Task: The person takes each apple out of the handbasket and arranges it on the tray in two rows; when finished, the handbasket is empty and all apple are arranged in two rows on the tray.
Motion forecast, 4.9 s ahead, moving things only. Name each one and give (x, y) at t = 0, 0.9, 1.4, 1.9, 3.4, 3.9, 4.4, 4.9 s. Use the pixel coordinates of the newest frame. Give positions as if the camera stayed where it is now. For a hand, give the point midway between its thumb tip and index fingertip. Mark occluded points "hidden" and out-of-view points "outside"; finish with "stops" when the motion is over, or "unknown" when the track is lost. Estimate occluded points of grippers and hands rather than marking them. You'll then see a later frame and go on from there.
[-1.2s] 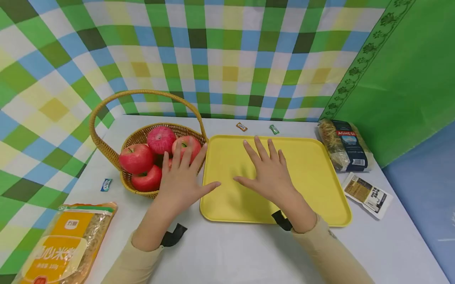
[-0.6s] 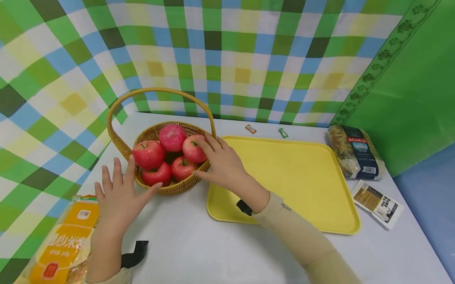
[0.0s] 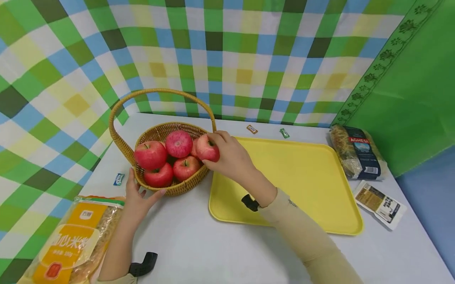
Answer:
red apple: (207, 148) (237, 147) stops
mottled pink-red apple: (178, 144) (178, 144) (179, 146) (264, 134) (271, 153) stops
red apple: (150, 155) (150, 155) (150, 155) (150, 155) (152, 155) (281, 141) (304, 152) (305, 155)
right hand: (210, 148) (210, 147) (178, 144) (264, 133) (155, 153) (283, 140) (311, 150) (219, 152)

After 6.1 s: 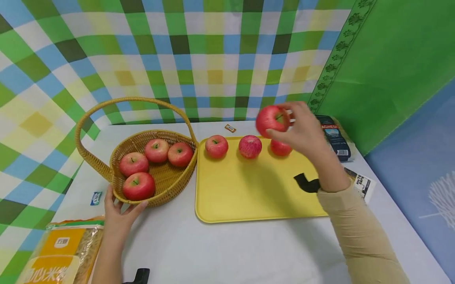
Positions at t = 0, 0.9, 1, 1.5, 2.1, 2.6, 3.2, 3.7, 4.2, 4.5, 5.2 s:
red apple: (272, 122) (305, 144) stops
red apple: (180, 155) (180, 155) (180, 155) (180, 155) (177, 154) (172, 156) (218, 177) stops
red apple: (139, 186) (139, 186) (139, 186) (139, 186) (139, 186) (139, 186) (139, 186) (139, 186) (135, 186) (137, 182) (244, 161)
right hand: (275, 120) (309, 140) (310, 140) (267, 124) (176, 155) (176, 156) (219, 177) (192, 168) (137, 185) (140, 182) (248, 162)

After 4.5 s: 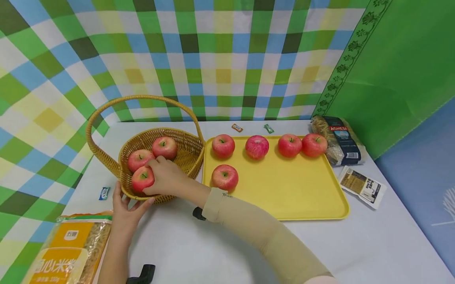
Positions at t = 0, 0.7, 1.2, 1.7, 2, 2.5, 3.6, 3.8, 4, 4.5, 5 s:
red apple: (144, 179) (251, 162) (261, 176) stops
red apple: (164, 148) (164, 148) (164, 148) (164, 148) (164, 148) (164, 150) (161, 143) (192, 144) (249, 148) (303, 177) (301, 178)
right hand: (147, 179) (255, 163) (266, 176) (262, 167) (222, 154) (163, 151) (165, 141) (197, 143) (252, 148) (309, 175) (308, 171)

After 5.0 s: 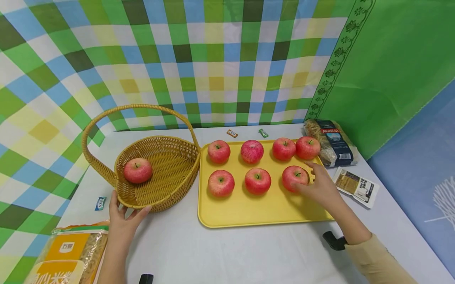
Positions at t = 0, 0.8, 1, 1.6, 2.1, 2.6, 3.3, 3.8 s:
red apple: (138, 170) (138, 170) (138, 170) (136, 170) (136, 169) (149, 158) (306, 156) (328, 180)
right hand: (302, 172) (204, 157) (167, 162) (139, 167) (139, 168) (154, 157) (314, 155) (335, 178)

